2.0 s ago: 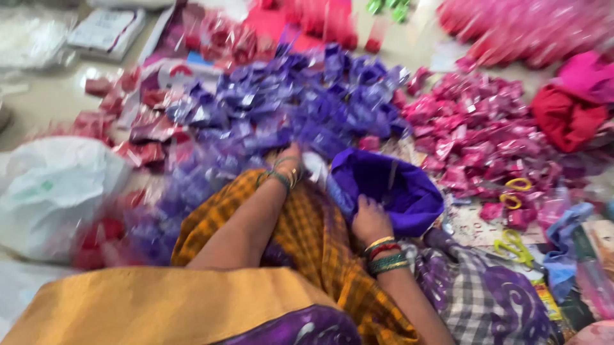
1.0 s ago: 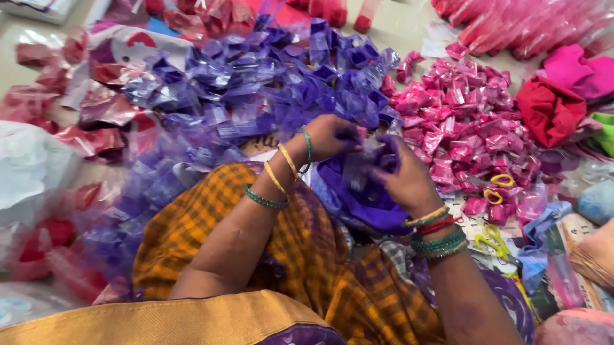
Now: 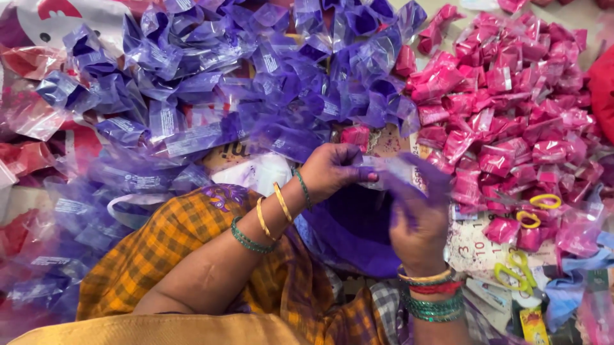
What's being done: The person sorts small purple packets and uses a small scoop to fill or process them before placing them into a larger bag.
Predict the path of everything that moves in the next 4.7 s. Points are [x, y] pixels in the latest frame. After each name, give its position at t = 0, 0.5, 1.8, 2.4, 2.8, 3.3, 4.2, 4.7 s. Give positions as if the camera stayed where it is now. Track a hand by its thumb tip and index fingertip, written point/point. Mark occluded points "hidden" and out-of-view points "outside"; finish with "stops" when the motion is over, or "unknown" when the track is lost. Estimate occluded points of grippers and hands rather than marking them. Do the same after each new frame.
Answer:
small clear plastic pouch: [391, 171] [359, 184] [366, 215] [357, 180] [352, 156] [359, 147] [359, 160] [361, 161]
small metal spoon: hidden hidden hidden hidden hidden hidden [393, 213] [380, 214]
open bag of purple powder: [355, 225] [355, 225] [355, 225] [355, 225] [359, 221] [372, 228] stops
left hand: [373, 176]/[370, 170] [354, 180]/[354, 187] [348, 249]/[393, 187] [350, 213]/[375, 158] [352, 198]/[367, 134] [356, 186]/[355, 115] [354, 198]/[366, 130] [359, 202]/[381, 140]
right hand: [408, 186]/[405, 164] [368, 200]/[366, 188] [370, 234]/[360, 217] [387, 185]/[393, 179] [369, 190]/[379, 180] [372, 188]/[385, 172] [393, 208]/[395, 200] [380, 210]/[386, 211]

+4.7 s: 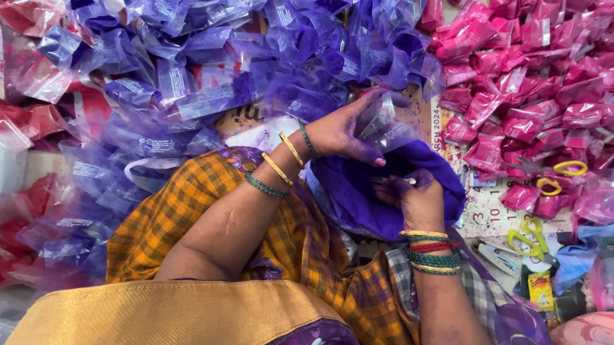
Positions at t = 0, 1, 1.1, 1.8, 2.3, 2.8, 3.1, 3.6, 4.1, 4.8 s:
small clear plastic pouch: [384, 123] [383, 156] [383, 159] [377, 146] [386, 110] [364, 131] [368, 165] [393, 165] [389, 162] [366, 125]
small metal spoon: [395, 180] [471, 183] [475, 180] [447, 174] [402, 174] [397, 165] [436, 161] [495, 172] [468, 175] [424, 147]
left hand: [379, 165]/[406, 100] [352, 180]/[392, 136] [349, 181]/[390, 143] [347, 178]/[384, 127] [364, 160]/[394, 99] [375, 189]/[376, 120] [371, 211]/[374, 151] [383, 210]/[400, 151] [374, 209]/[395, 138] [367, 174]/[372, 107]
right hand: [394, 177]/[400, 178] [507, 181]/[514, 180] [515, 182]/[526, 178] [452, 176]/[462, 184] [404, 171]/[414, 173] [407, 160]/[418, 165] [462, 166]/[465, 164] [532, 186]/[540, 198] [510, 184]/[522, 193] [441, 150]/[452, 154]

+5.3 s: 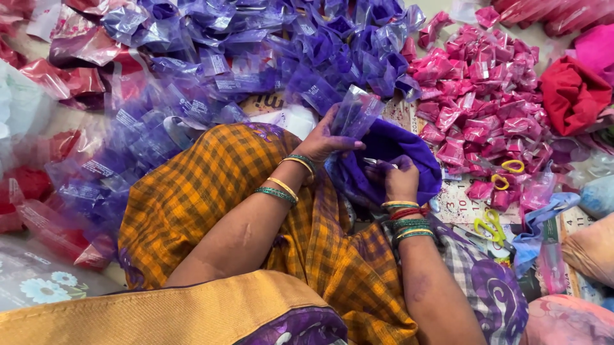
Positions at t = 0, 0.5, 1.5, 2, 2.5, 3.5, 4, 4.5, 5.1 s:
small clear plastic pouch: [356, 113] [361, 130] [364, 141] [356, 119] [359, 119] [355, 131] [368, 143] [365, 143] [359, 134]
small metal spoon: [376, 163] [401, 153] [396, 156] [393, 165] [387, 170] [405, 152] [434, 144] [406, 147] hidden
left hand: [358, 144]/[353, 104] [355, 157]/[360, 114] [359, 171]/[369, 127] [357, 145]/[357, 111] [360, 146]/[361, 112] [343, 128]/[358, 115] [358, 155]/[368, 129] [359, 167]/[370, 127] [359, 162]/[366, 118]
right hand: [381, 160]/[388, 164] [422, 161]/[429, 165] [402, 154]/[407, 152] [401, 160]/[407, 155] [395, 167]/[402, 165] [431, 161]/[433, 160] [462, 157]/[470, 160] [417, 150]/[422, 151] [415, 159]/[424, 152]

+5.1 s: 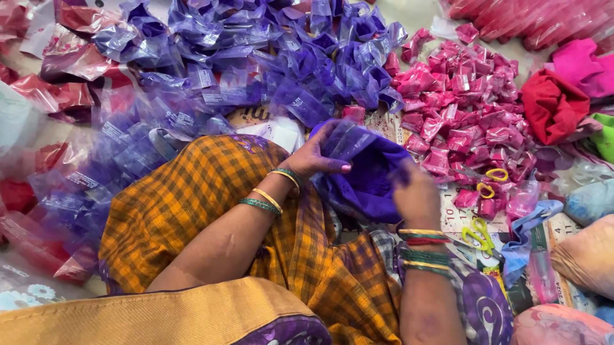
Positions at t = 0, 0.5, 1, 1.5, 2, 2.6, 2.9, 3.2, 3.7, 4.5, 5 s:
small clear plastic pouch: [346, 142] [356, 144] [365, 154] [370, 158] [341, 134] [346, 115] [350, 125] [353, 134] [359, 144] [354, 132] [348, 130]
small metal spoon: hidden hidden hidden hidden hidden [370, 170] [369, 169] [392, 161] [424, 149] [428, 142] [390, 166]
left hand: [346, 170]/[352, 127] [364, 170]/[351, 119] [349, 182]/[364, 148] [355, 187]/[369, 161] [307, 116]/[349, 132] [347, 138]/[342, 124] [349, 151]/[347, 127] [351, 159]/[351, 131] [356, 164]/[352, 140] [346, 141]/[352, 134] [348, 143]/[348, 129]
right hand: [400, 167]/[409, 160] [359, 160]/[361, 153] [390, 161]/[389, 150] [388, 166]/[387, 157] [375, 188]/[384, 183] [372, 167]/[378, 169] [381, 168]/[384, 169] [418, 171]/[420, 171] [458, 166]/[461, 167] [432, 155]/[436, 158] [383, 168]/[392, 171]

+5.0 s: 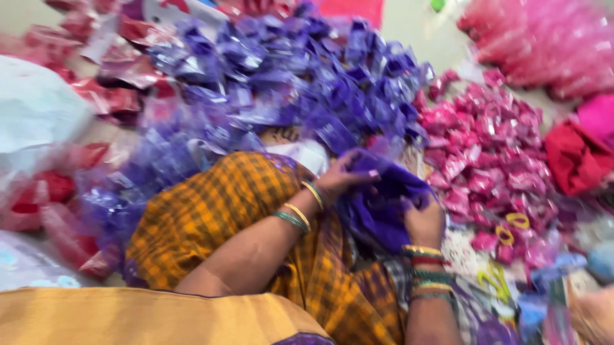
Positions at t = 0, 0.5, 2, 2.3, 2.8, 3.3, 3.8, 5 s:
small clear plastic pouch: [374, 158] [384, 195] hidden hidden hidden hidden hidden hidden
small clear plastic pouch: hidden hidden hidden hidden hidden hidden [395, 194] [380, 198]
small metal spoon: [413, 196] [386, 208] [386, 208] [386, 208] [386, 208] [399, 221] [435, 206] [435, 206]
open bag of purple powder: [384, 201] [384, 201] [384, 201] [386, 205] [375, 212] [389, 206] stops
left hand: [374, 170]/[374, 157] [377, 207]/[381, 185] [377, 180]/[376, 162] [375, 188]/[394, 146] [296, 161]/[290, 147] [315, 154]/[317, 140] [391, 193]/[387, 183] [377, 186]/[377, 190]
right hand: [403, 198]/[411, 202] [386, 208]/[395, 190] [407, 127]/[408, 123] [434, 224]/[440, 220] [418, 217]/[426, 211] [410, 220]/[415, 211] [392, 198]/[393, 192] [390, 207]/[389, 191]

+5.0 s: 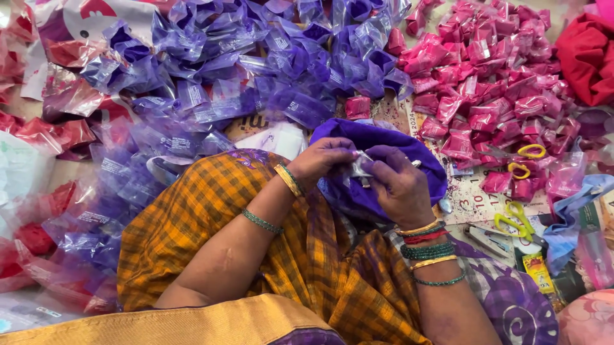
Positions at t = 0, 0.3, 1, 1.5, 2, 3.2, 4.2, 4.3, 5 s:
small clear plastic pouch: [359, 167] [345, 181] [363, 185] [360, 170] [336, 151] [335, 131] [346, 142] stops
small metal spoon: [411, 165] [411, 165] [411, 165] [411, 165] [411, 165] [391, 170] [442, 189] [437, 189] [425, 177]
left hand: [356, 153]/[358, 158] [348, 156]/[342, 158] [359, 211]/[384, 151] [355, 193]/[369, 152] [351, 182]/[346, 130] [348, 154]/[332, 112] [351, 164]/[343, 121] stops
right hand: [369, 175]/[362, 160] [357, 196]/[358, 189] [367, 208]/[367, 200] [425, 161]/[425, 150] [426, 158]/[423, 149] [395, 157]/[390, 152] [435, 158]/[425, 149] [428, 156]/[418, 147] [426, 156]/[421, 148]

